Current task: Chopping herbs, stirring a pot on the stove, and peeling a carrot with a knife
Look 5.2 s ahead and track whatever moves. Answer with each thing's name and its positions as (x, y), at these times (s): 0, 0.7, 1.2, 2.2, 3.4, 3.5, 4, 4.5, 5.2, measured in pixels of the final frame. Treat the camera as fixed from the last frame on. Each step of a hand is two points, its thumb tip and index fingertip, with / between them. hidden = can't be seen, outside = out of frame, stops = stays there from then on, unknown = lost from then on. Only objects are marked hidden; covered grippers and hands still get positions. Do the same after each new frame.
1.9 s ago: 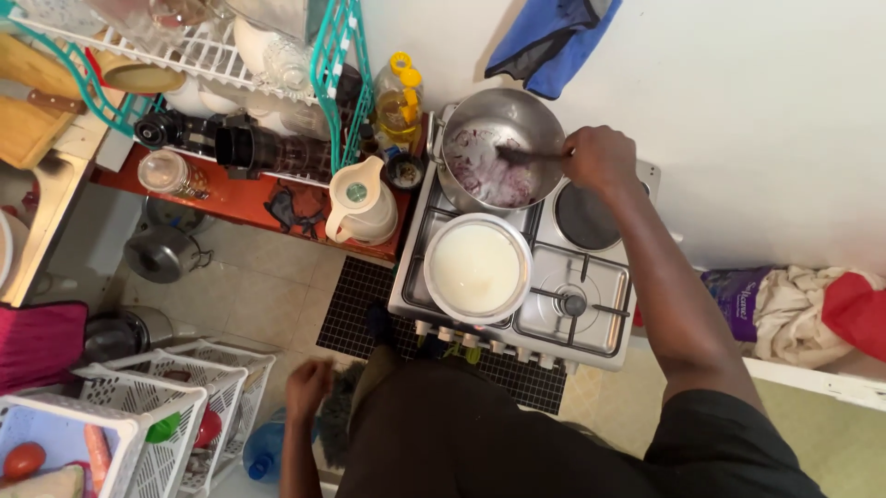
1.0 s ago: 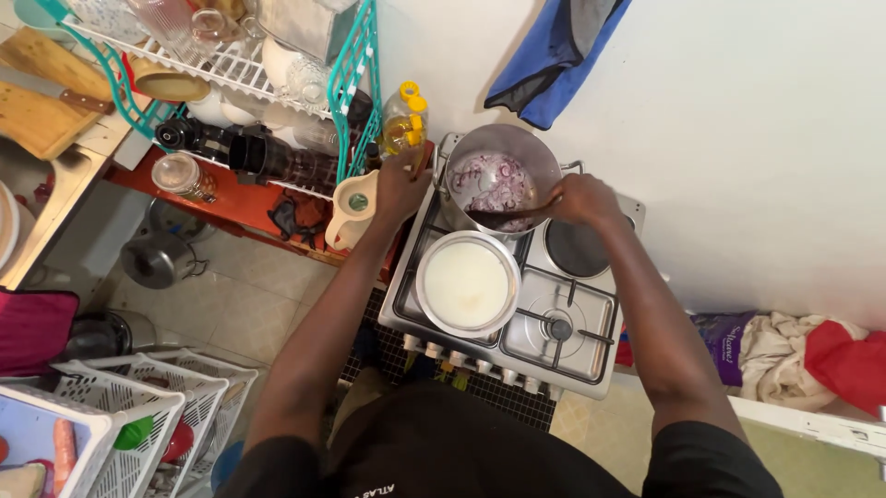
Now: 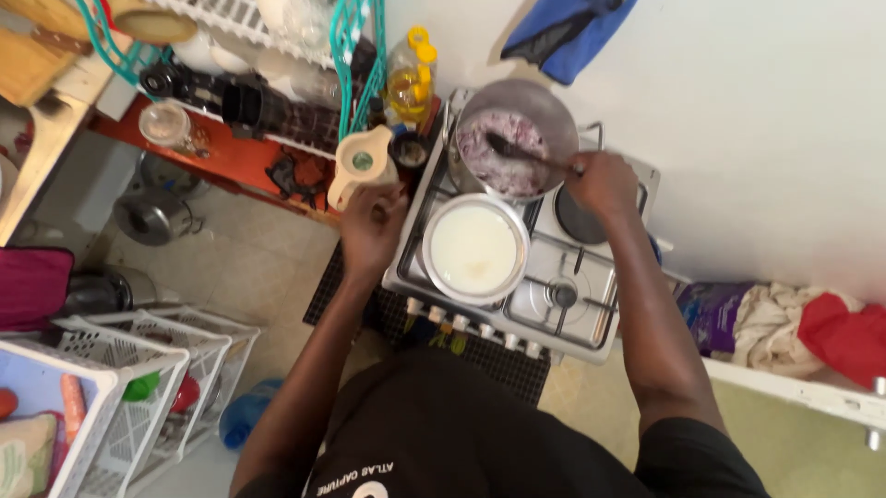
wooden spoon: (533, 158) (532, 168) (461, 188) hidden hidden hidden hidden hidden hidden
large carrot: (73, 407) (73, 407) (73, 407) (73, 407) (73, 399) (66, 391) outside outside outside
left hand: (406, 200)/(398, 190) (331, 323)/(334, 317) (220, 383)/(205, 350) (44, 416)/(8, 405) (73, 397)/(76, 396) (64, 404)/(66, 398) outside outside outside
right hand: (570, 172)/(568, 167) (589, 224)/(594, 202) (403, 325)/(393, 328) (49, 290)/(12, 286) outside outside outside outside outside

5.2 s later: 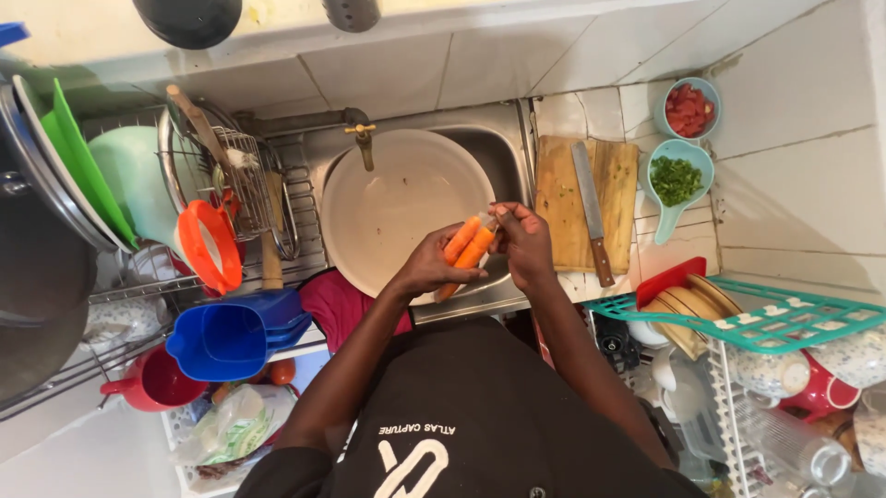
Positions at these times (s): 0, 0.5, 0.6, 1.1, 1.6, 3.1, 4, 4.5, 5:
large carrot: (472, 253) (427, 225) (423, 216) (447, 237) (429, 272) (460, 241) (480, 218) (496, 236) (472, 223)
slimmer carrot: (461, 241) (417, 217) (409, 213) (429, 234) (420, 255) (445, 236) hidden hidden hidden
clear plastic wrap: (489, 221) (445, 263) (451, 269) (480, 247) (538, 183) (518, 217) stops
large knife with wooden handle: (591, 212) (591, 212) (591, 212) (591, 212) (591, 212) (584, 203) (556, 207) (533, 185) (493, 181)
left hand: (488, 279)/(481, 245) (431, 208)/(438, 202) (415, 208)/(437, 192) (446, 221)/(453, 203) (449, 262)/(454, 236) (472, 232)/(466, 220) (481, 220)/(492, 203) (501, 256)/(512, 224) (477, 238)/(484, 212)
right hand: (499, 209)/(491, 210) (462, 272)/(461, 274) (466, 285)/(467, 292) (481, 280)/(487, 231) (557, 190)/(558, 188) (582, 244)/(599, 223) (553, 253)/(551, 253) (515, 244)/(519, 247) (506, 227)/(497, 253)

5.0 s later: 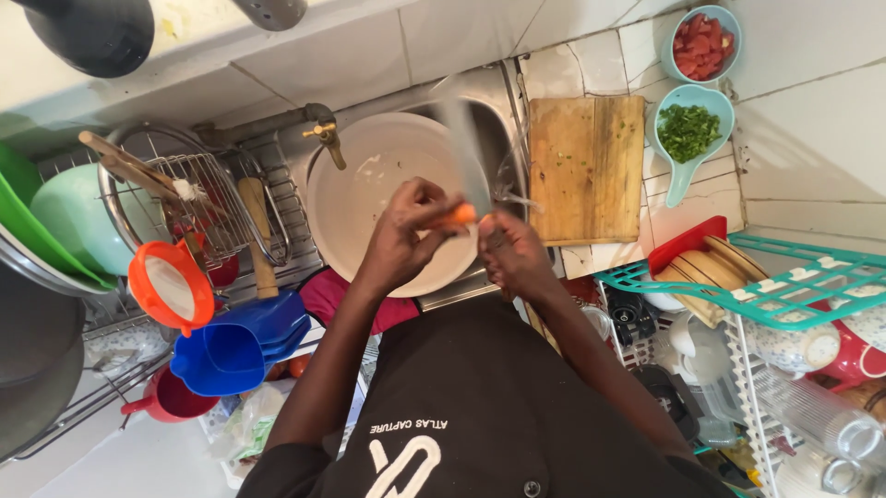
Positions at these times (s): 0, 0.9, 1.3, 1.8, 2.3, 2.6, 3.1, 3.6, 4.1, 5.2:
large carrot: (454, 216) (448, 259) (455, 257) (467, 248) (470, 251) (477, 243) (474, 228) (481, 223) (486, 211) (461, 151)
slimmer carrot: hidden (423, 207) (424, 206) (417, 216) (410, 225) (411, 228) (404, 235) (406, 230) (409, 228) hidden
large knife with wooden handle: (471, 169) (472, 170) (486, 161) (488, 147) (475, 156) (468, 162) (440, 182) (442, 178) (442, 179) (421, 217)
left hand: (460, 232)/(463, 205) (463, 237)/(486, 217) (472, 233)/(493, 213) (485, 212)/(497, 189) (483, 210)/(496, 192) (481, 198)/(492, 184) (476, 183)/(485, 155) (481, 177)/(490, 150) (487, 168)/(491, 139) (450, 112)/(445, 100)
right hand: (490, 218)/(484, 246) (495, 238)/(498, 225) (507, 226)/(508, 228) (511, 214)/(520, 217) (503, 223)/(511, 224) (501, 229)/(516, 236) (459, 264)/(493, 244) (464, 248)/(490, 244) (469, 258)/(492, 255) (467, 232)/(482, 254)

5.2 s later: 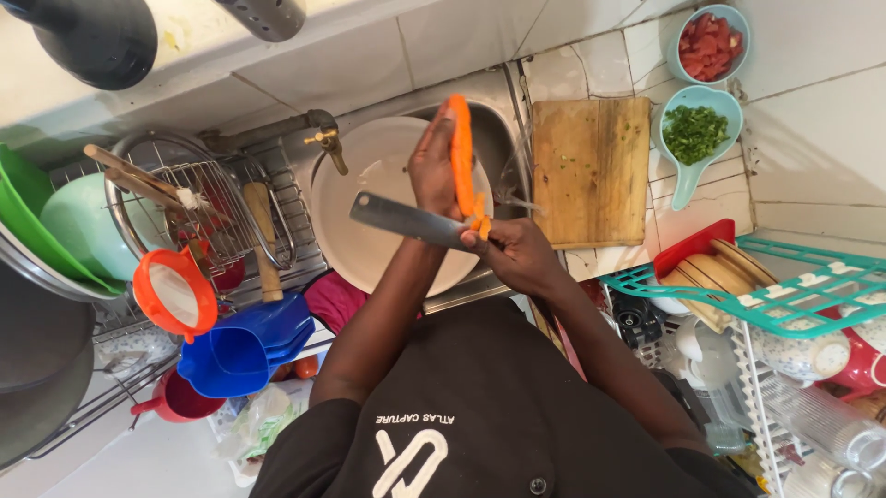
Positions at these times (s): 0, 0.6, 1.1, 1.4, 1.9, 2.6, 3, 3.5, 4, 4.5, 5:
large carrot: (462, 155) (446, 229) (447, 237) (453, 236) (460, 239) (473, 225) (471, 220) (467, 180) (468, 210) (463, 223) (468, 230)
large knife with wooden handle: (419, 224) (477, 132) (469, 143) (475, 139) (481, 135) (461, 157) (448, 167) (414, 222) (520, 121) (490, 124) (476, 136)
left hand: (451, 117)/(446, 104) (461, 195)/(470, 185) (464, 202)/(473, 191) (470, 196)/(477, 184) (480, 195)/(484, 182) (472, 185)/(481, 185) (485, 170)/(488, 162) (470, 145)/(468, 136) (481, 178)/(493, 174) (483, 189)/(494, 180) (485, 186)/(498, 182)
right hand: (467, 237)/(483, 258) (485, 204)/(495, 204) (486, 206)/(491, 199) (487, 208)/(490, 200) (482, 212)/(493, 204) (481, 229)/(495, 232) (461, 250)/(491, 242) (448, 263)/(470, 264) (506, 193)/(520, 196) (504, 192)/(511, 196) (501, 197)/(510, 205)

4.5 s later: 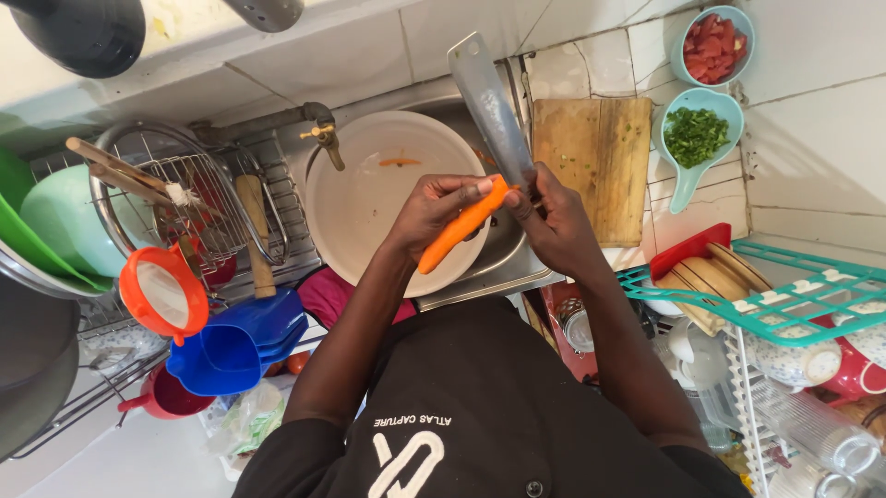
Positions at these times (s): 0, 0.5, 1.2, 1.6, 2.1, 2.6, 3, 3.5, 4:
large carrot: (464, 224) (469, 231) (480, 214) (481, 205) (490, 180) (462, 153) (451, 197) (452, 218) (464, 221)
slimmer carrot: hidden hidden (409, 229) (408, 232) (415, 223) (435, 204) (450, 189) (470, 170) (477, 167)
large knife with wooden handle: (496, 125) (480, 136) (450, 164) (435, 182) (441, 179) (431, 194) (490, 126) (484, 120) (493, 117)
left hand: (486, 189)/(497, 180) (488, 187)/(500, 182) (488, 170)/(494, 171) (503, 153)/(504, 152) (504, 135)/(505, 130) (455, 123)/(459, 116) (460, 163)/(472, 152) (471, 189)/(479, 177) (484, 181)/(492, 167)
right hand: (508, 194)/(514, 198) (504, 200)/(513, 207) (484, 220)/(501, 235) (470, 232)/(490, 245) (466, 249)/(501, 248) (473, 222)/(496, 241) (498, 174)/(499, 198) (493, 193)/(494, 174) (489, 198)/(502, 191)

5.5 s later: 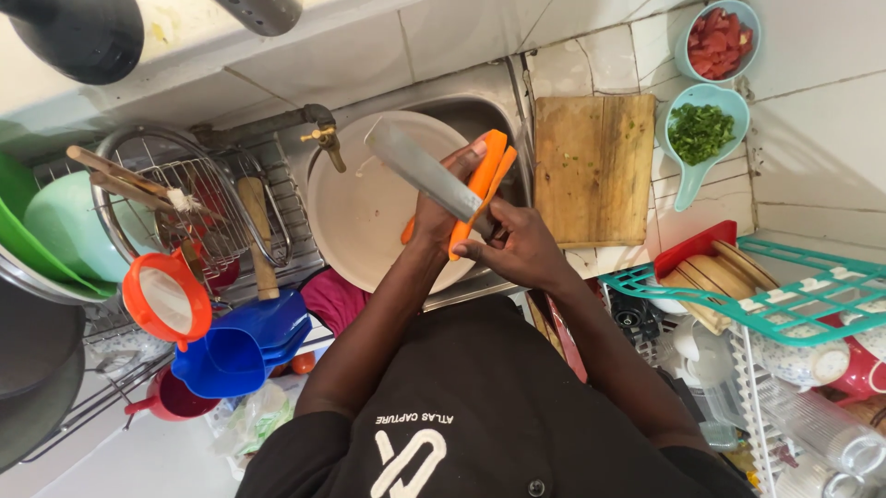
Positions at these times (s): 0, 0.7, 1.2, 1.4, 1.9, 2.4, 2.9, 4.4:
large carrot: (476, 194) (476, 155) (461, 211) (461, 215) (468, 210) (477, 211) (483, 196) (489, 169)
large knife with wooden handle: (432, 177) (423, 203) (498, 116) (494, 117) (497, 110) (480, 126) (466, 145) (442, 172)
left hand: (485, 148)/(492, 134) (469, 117)/(479, 118) (479, 182)/(488, 171) (479, 186)/(487, 175) (485, 176)/(492, 165) (490, 171)/(498, 165) (496, 149)/(502, 156) (499, 127)/(499, 115)
right hand: (457, 247)/(487, 241) (463, 226)/(487, 247) (505, 183)/(512, 179) (497, 193)/(503, 178) (490, 200)/(518, 188) (498, 190)/(511, 200) (474, 227)/(505, 220) (461, 242)/(492, 241)

